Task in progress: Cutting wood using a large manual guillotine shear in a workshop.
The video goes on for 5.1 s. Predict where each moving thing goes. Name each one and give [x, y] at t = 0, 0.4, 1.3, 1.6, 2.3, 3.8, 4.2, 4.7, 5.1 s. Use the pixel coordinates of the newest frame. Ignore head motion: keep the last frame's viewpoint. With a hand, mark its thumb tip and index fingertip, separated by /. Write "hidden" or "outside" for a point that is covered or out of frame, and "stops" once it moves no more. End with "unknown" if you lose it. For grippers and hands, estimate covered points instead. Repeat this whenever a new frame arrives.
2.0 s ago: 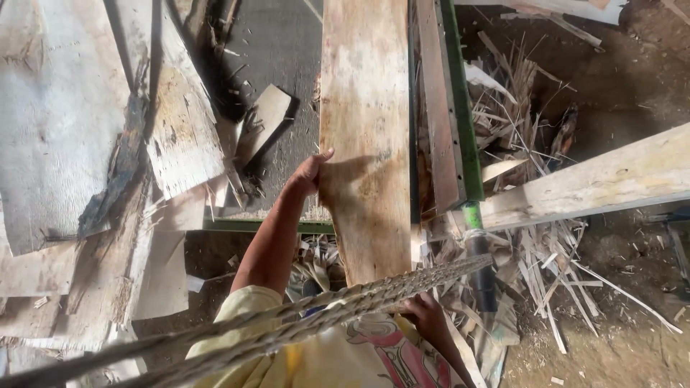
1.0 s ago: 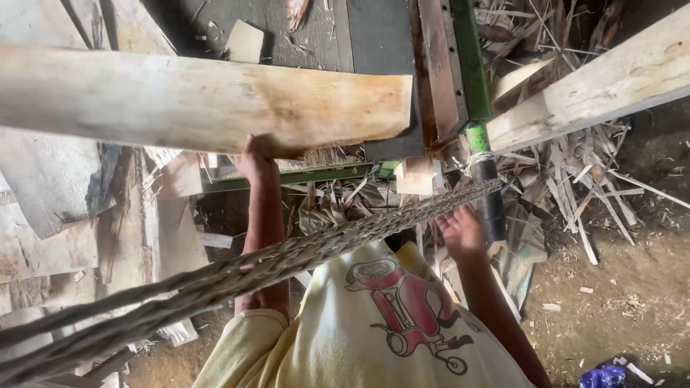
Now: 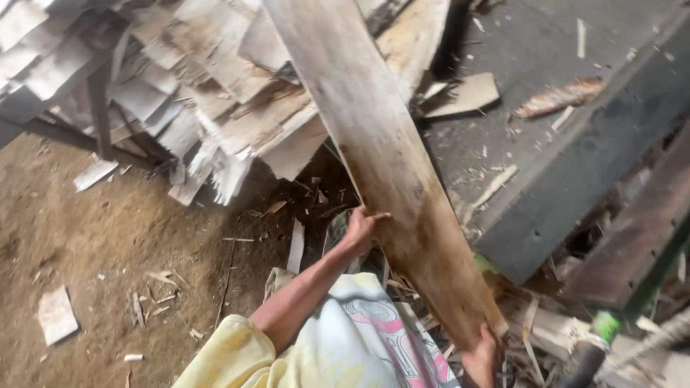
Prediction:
long tan veneer sheet: [372, 140] [338, 99] hidden hidden hidden hidden hidden hidden hidden
dark bark strip: [322, 87] [322, 87] [322, 87] [322, 87] [322, 87] [369, 66] [381, 80] hidden hidden
pale notched veneer sheet: [340, 65] [340, 65] [340, 65] [340, 65] [340, 65] outside outside outside outside
left hand: [388, 213]/[390, 213] [340, 160]/[343, 161] [335, 183]/[336, 177] [343, 193]/[348, 187] [319, 103]/[313, 77] [275, 77]/[258, 57] [267, 80]/[271, 81] [282, 58]/[283, 61] [286, 112]/[292, 114]
right hand: [473, 330]/[480, 321] [454, 264]/[445, 258] [362, 232]/[359, 222] [349, 255]/[345, 246] [338, 225]/[340, 214] [347, 96]/[359, 105] [372, 124]/[372, 128] [465, 120]/[465, 119] [386, 119]/[389, 122]

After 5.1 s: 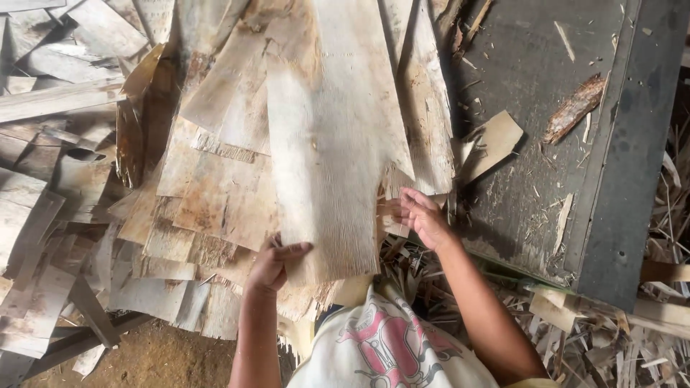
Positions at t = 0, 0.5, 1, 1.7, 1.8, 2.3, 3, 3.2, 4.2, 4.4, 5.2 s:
pale notched veneer sheet: [340, 119] [326, 150] [404, 189] outside outside outside outside outside outside outside outside
green guillotine blade arm with handle: outside outside outside outside outside outside outside outside [674, 203] [642, 205] [670, 211]
left hand: [305, 245]/[302, 235] [312, 286]/[303, 258] [366, 271]/[355, 243] [573, 245]/[596, 239] [547, 238]/[592, 242] [479, 267]/[513, 282] [505, 283]/[514, 287] [497, 266]/[501, 270] [501, 269]/[503, 274] [502, 269]/[503, 274] [516, 177]/[515, 181]
right hand: [406, 195]/[400, 188] [376, 212]/[374, 208] [416, 216]/[413, 204] [654, 309]/[675, 285] [624, 316]/[656, 292] [538, 322]/[550, 303] outside outside [684, 385]/[685, 367] [635, 366]/[641, 349] [671, 380]/[675, 364]

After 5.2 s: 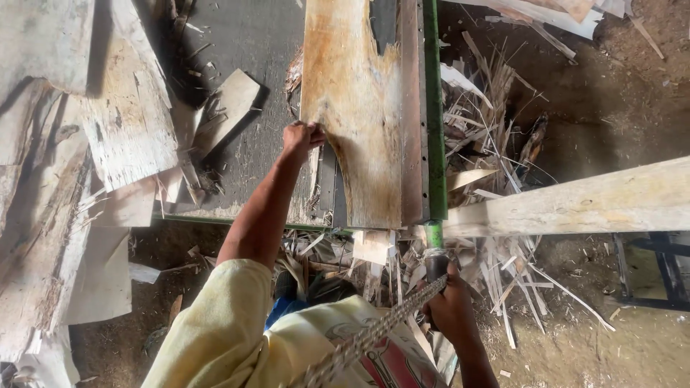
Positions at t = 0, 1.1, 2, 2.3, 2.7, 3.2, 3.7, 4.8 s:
pale notched veneer sheet: [350, 70] [326, 92] [299, 65] [263, 87] [306, 112] [304, 105] [310, 112] [140, 154]
green guillotine blade arm with handle: [424, 119] [415, 118] [428, 112] [420, 106] [415, 112] [403, 106] [414, 107] [414, 107]
left hand: [313, 121]/[315, 125] [280, 150]/[288, 156] [272, 123]/[277, 119] [315, 130]/[316, 119] [273, 221]/[245, 199] [262, 229]/[256, 217] [272, 244]/[272, 234] [152, 244]/[129, 214]
right hand: [421, 281]/[431, 265] [409, 276]/[415, 263] [427, 296]/[430, 280] [422, 293]/[426, 278] [419, 285]/[422, 269] [426, 302]/[406, 278] [305, 283]/[326, 256] [366, 273]/[362, 284]

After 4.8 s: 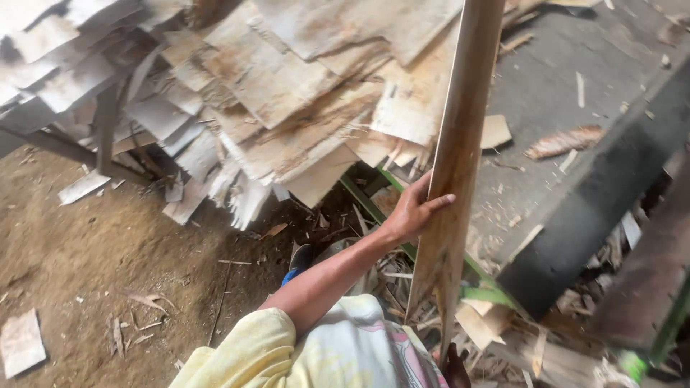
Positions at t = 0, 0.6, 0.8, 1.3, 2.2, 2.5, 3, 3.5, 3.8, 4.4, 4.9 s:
pale notched veneer sheet: [458, 140] outside outside hidden hidden hidden hidden hidden hidden hidden hidden
mottled jagged veneer sheet: [356, 19] [356, 19] [356, 19] [356, 19] [356, 19] outside [347, 65] [377, 99] [457, 116] [554, 226] [518, 239]
left hand: [451, 197]/[450, 170] outside [117, 79]/[126, 79] [214, 123]/[214, 117] [291, 51]/[293, 60] [294, 26]/[295, 38] [244, 165]/[252, 166] [246, 227]/[262, 237] [279, 239]/[291, 280] [428, 224]/[447, 256] [422, 271]/[417, 275]
right hand: [456, 343]/[441, 347] [257, 68]/[285, 60] [155, 20]/outside [278, 220]/[283, 211] [291, 206]/[297, 202] [293, 195]/[301, 193] [339, 177]/[334, 171] [331, 171]/[343, 182] [377, 179]/[376, 186] [462, 312]/[485, 300] outside

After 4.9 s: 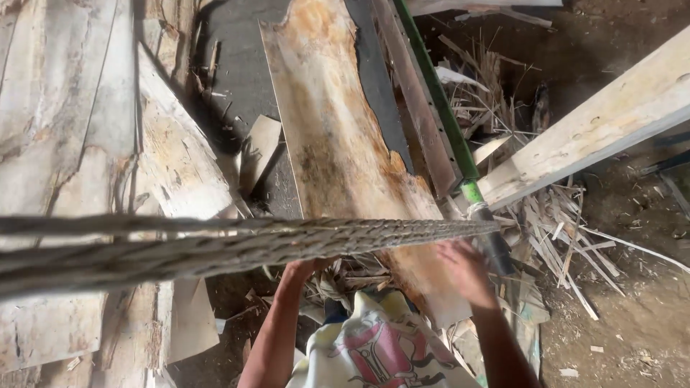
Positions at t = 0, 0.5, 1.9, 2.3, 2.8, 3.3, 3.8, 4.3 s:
mottled jagged veneer sheet: [340, 140] [358, 139] [355, 140] [354, 135] [358, 126] [350, 124] stops
green guillotine blade arm with handle: [428, 102] [424, 109] [421, 125] [425, 120] [425, 130] [413, 138] [425, 145] [416, 152]
left hand: [320, 228]/[326, 233] [331, 233]/[337, 227] [343, 204]/[338, 196] [330, 191]/[328, 183] [332, 165]/[329, 157] [327, 163]/[327, 154] [326, 158]/[323, 150] [384, 147]/[365, 130]
right hand: [445, 248]/[438, 241] [457, 256]/[461, 240] [454, 244]/[462, 218] [460, 237]/[466, 215] [453, 237]/[463, 212] [441, 249]/[445, 227] [450, 239]/[453, 227] [439, 200]/[432, 199]

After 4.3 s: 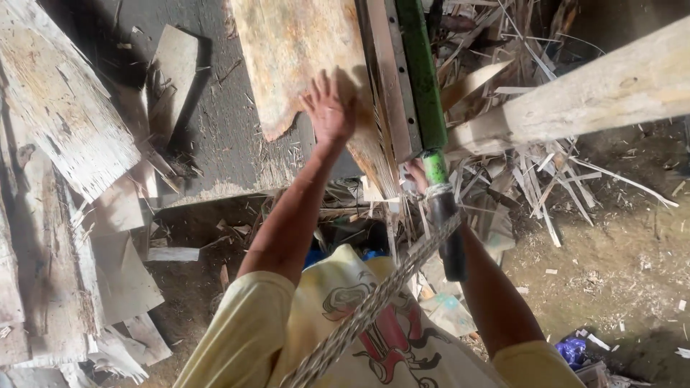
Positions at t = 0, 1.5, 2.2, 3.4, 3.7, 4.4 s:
mottled jagged veneer sheet: [302, 54] [288, 17] [294, 5] [270, 222] [270, 222] outside
narrow veneer offcut: hidden hidden [383, 201] [183, 47] [117, 131] [144, 128]
left hand: [354, 90]/[328, 63] [360, 89]/[325, 64] [363, 68]/[325, 41] [178, 183]/[182, 160] [141, 211]/[110, 212] [274, 95]/[250, 84]
right hand: [424, 160]/[416, 154] [440, 156]/[440, 153] [401, 135]/[405, 136] [125, 64]/[149, 2] [422, 131]/[408, 106] [397, 210]/[393, 208]

